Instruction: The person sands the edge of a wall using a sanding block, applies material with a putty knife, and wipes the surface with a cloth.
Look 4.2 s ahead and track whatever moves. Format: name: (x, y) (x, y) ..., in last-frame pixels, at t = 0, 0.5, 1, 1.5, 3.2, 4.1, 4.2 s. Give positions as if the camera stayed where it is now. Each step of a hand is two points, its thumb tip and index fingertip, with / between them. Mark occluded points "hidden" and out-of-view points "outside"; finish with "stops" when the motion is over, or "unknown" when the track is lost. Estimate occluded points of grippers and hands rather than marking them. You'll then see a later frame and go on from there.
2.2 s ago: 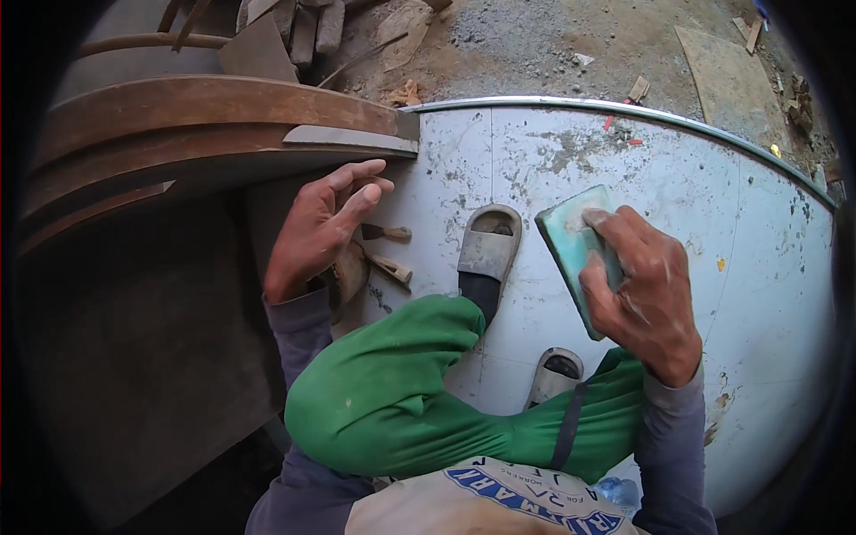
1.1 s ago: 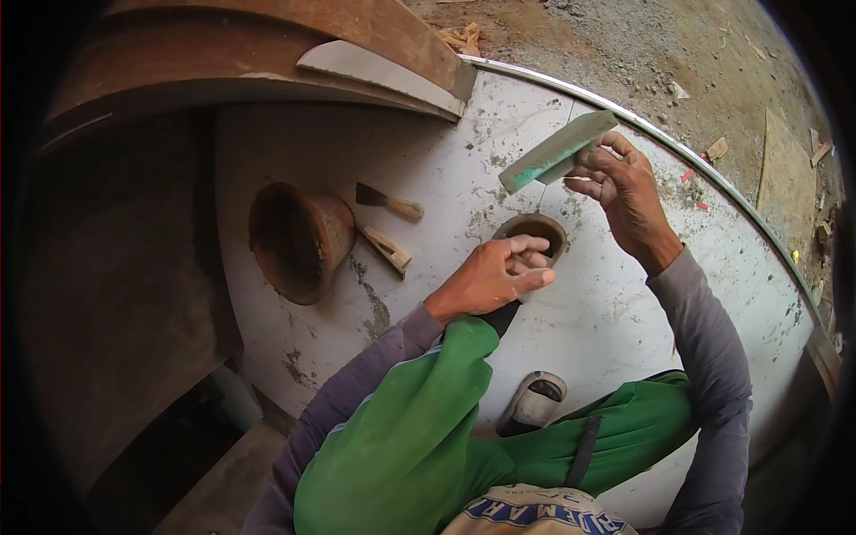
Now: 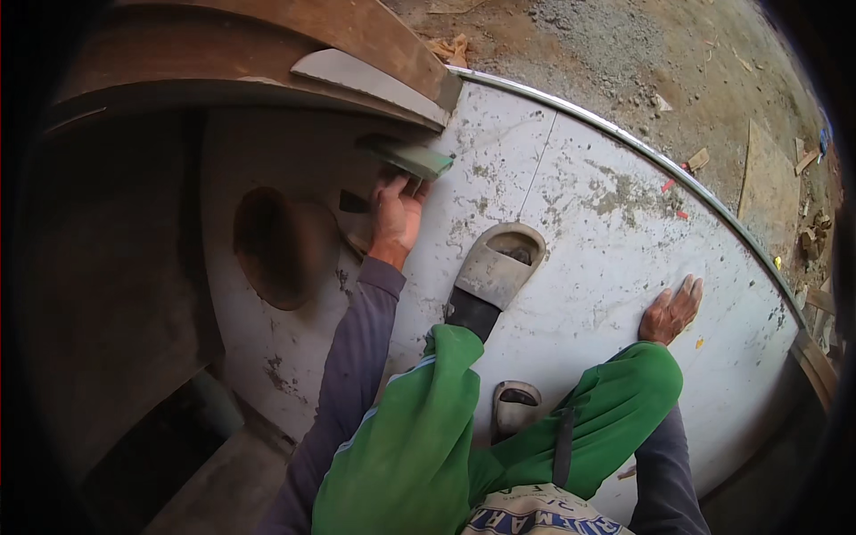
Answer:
green rectangular sanding block (float): (408, 156) (403, 143) (410, 137) (410, 133) (308, 125) (316, 324) (284, 334)
left hand: (402, 180)/(398, 164) (401, 155)/(391, 143) (399, 145)/(385, 133) (398, 144)/(381, 129) (334, 141)/(326, 130) (324, 342)/(321, 319) (306, 350)/(306, 339)

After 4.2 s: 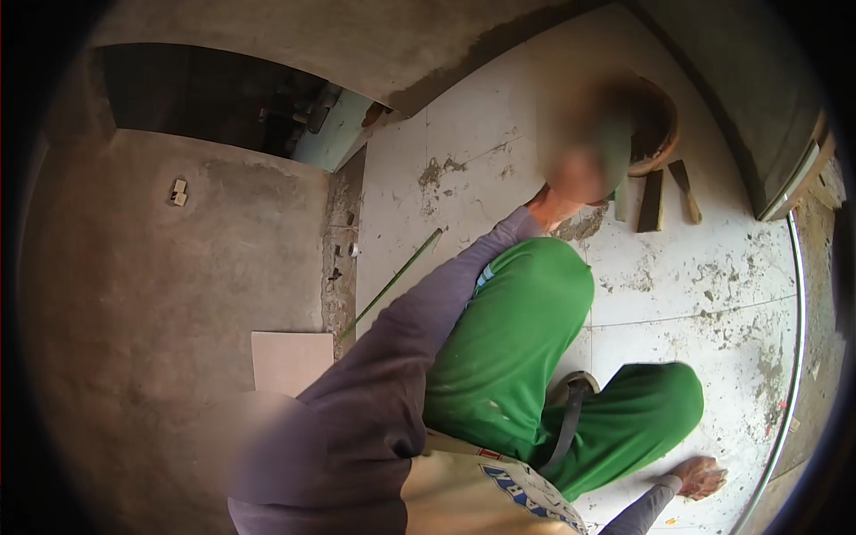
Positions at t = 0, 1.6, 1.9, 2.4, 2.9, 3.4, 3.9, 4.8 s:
green rectangular sanding block (float): (614, 154) (495, 136) (466, 152) (413, 141) (426, 154) (399, 130) (426, 131) (528, 98)
orange mortar bucket: (639, 124) (556, 133) (518, 144) stops
putty knife with wooden handle: (685, 190) (685, 190) (696, 189) (674, 164) (586, 229) stops
rectangular steel trowel with wooden handle: (651, 201) (651, 201) (651, 201) (657, 197) (579, 246) stops
left hand: (615, 180)/(614, 177) (490, 139)/(506, 136) (459, 154)/(461, 151) (407, 149)/(415, 140) (412, 166)/(421, 155) (382, 137)/(392, 126) (409, 138)/(423, 127) (504, 94)/(517, 88)
right hand: (717, 460)/(729, 469) (722, 178)/(743, 195) (695, 221)/(710, 223) (672, 201)/(680, 187) (652, 186)/(661, 160) (673, 88)/(685, 77) (707, 148)/(718, 131) (719, 235)/(743, 225)

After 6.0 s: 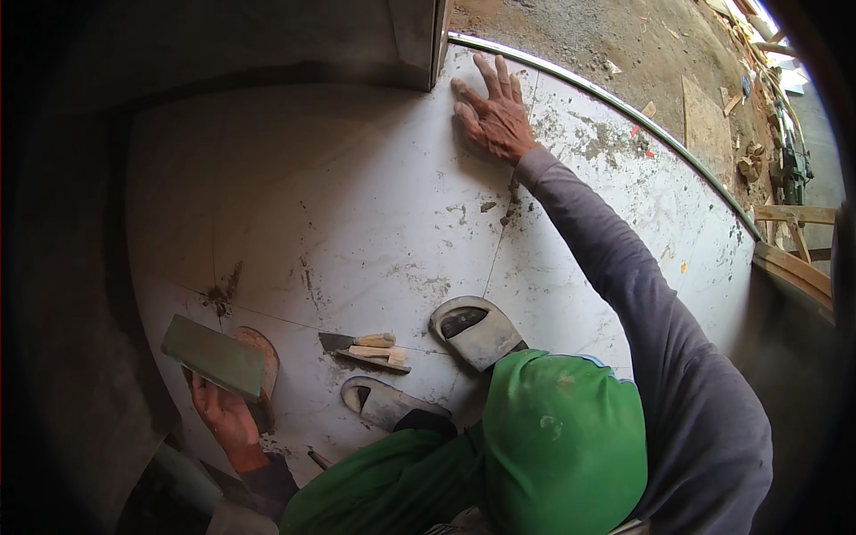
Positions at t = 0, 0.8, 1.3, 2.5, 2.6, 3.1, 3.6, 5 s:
green rectangular sanding block (float): (214, 356) (221, 349) (244, 338) (299, 229) (269, 228) (259, 233) (219, 380) (241, 331)
putty knife with wooden handle: (356, 341) (356, 341) (356, 341) (356, 341) (356, 341) (356, 341) (340, 339) (286, 381)
left hand: (207, 377)/(204, 351) (214, 367)/(209, 343) (231, 354)/(228, 327) (287, 247)/(293, 229) (263, 239)/(269, 225) (243, 259)/(262, 243) (187, 394)/(206, 365) (214, 330)/(259, 309)
right hand: (459, 110)/(451, 83) (456, 103)/(440, 76) (439, 221)/(421, 198) (359, 273)/(376, 284) (378, 269)/(397, 287) (440, 214)/(441, 211) (384, 342)/(370, 329) (297, 363)/(325, 360)

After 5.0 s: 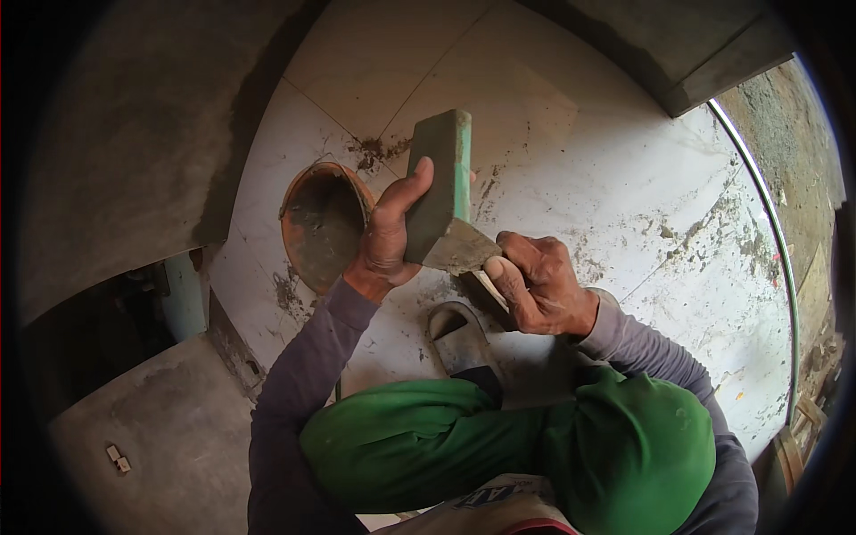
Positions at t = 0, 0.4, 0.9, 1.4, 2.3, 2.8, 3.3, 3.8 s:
green rectangular sanding block (float): (439, 181) (451, 214) (466, 218) (429, 173) (457, 203) (459, 196) (590, 267) (225, 213)
putty knife with wooden handle: (472, 251) (500, 171) (512, 135) (460, 286) (518, 185) (500, 255) (808, 248) (505, 295)
left hand: (417, 158)/(467, 175) (433, 174)/(477, 191) (444, 176)/(488, 200) (411, 144)/(454, 161) (428, 159)/(475, 170) (430, 160)/(474, 157) (572, 221)/(555, 264) (194, 205)/(217, 186)
right hand: (496, 242)/(514, 259) (516, 188)/(526, 213) (514, 171)/(527, 198) (482, 285)/(488, 287) (535, 195)/(528, 238) (539, 251)/(519, 237) (807, 233)/(799, 242) (517, 307)/(528, 296)

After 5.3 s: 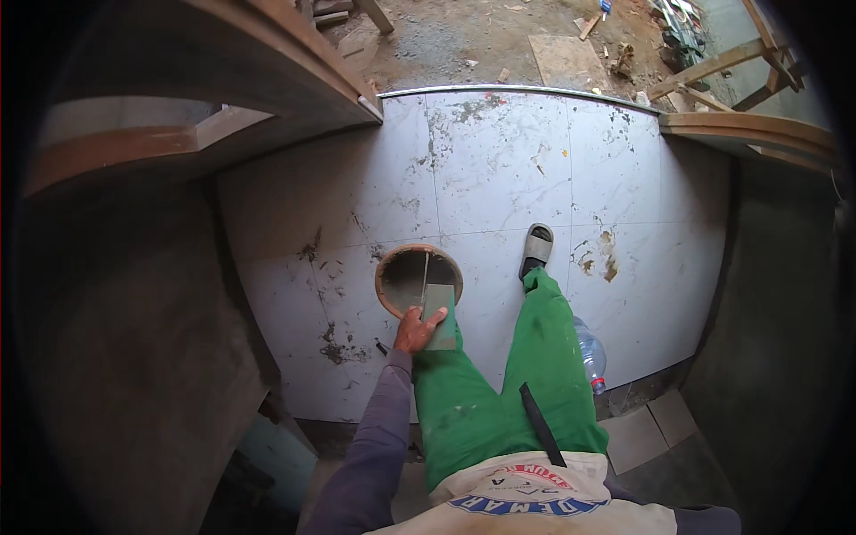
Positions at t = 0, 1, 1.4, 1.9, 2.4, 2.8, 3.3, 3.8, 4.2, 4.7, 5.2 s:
green rectangular sanding block (float): (439, 316) (703, 218) (703, 221) (701, 235) (662, 192) (656, 216) (671, 222) (646, 208) (644, 201) stops
orange mortar bucket: (417, 280) (690, 195) (687, 197) (693, 229) (689, 236) stops
putty knife with wooden handle: hidden hidden hidden (704, 323) (659, 265) (662, 267) (666, 255) (659, 231) (661, 223) stops
rectangular steel trowel with wooden handle: hidden hidden hidden (692, 323) (655, 261) (662, 260) stops
left hand: (443, 313)/(431, 311) (718, 211)/(703, 216) (714, 216)/(702, 222) (712, 229)/(703, 233) (663, 185)/(654, 195) (656, 212)/(645, 219) (672, 218)/(658, 224) (653, 206)/(639, 209) (645, 201)/(628, 198) (637, 184)/(614, 189) (599, 167)/(574, 161)
right hand: (583, 441)/(589, 444) (621, 397)/(617, 405) (650, 379)/(646, 388) (689, 328)/(686, 337) (651, 263)/(649, 268) (656, 269)/(654, 273) (663, 260)/(658, 261) (654, 239)/(657, 241) (642, 284)/(640, 288) (583, 321)/(575, 326) (605, 320)/(596, 315)

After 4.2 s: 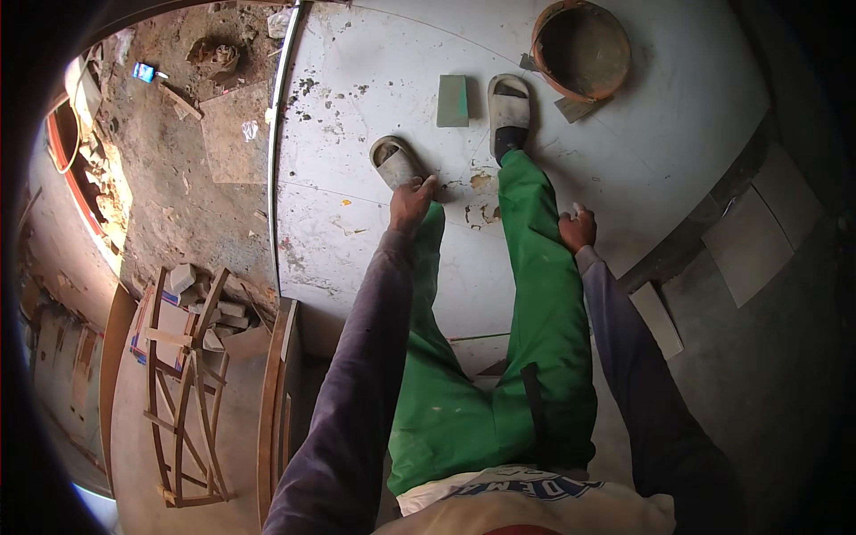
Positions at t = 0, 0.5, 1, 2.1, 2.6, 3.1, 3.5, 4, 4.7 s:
left hand: (438, 174)/(426, 182) (359, 348)/(363, 341) (335, 384)/(332, 373) (444, 368)/(437, 350) (558, 391)/(556, 379) (513, 397)/(519, 378) (566, 379)/(562, 364) (598, 376)/(593, 367) (604, 383)/(609, 379)
right hand: (567, 212)/(575, 205) (489, 348)/(493, 345) (485, 369)/(477, 365) (407, 439)/(402, 431) (341, 428)/(335, 426) (399, 419)/(399, 421) (444, 405)/(441, 401) (460, 412)/(456, 408) (488, 404)/(490, 403)

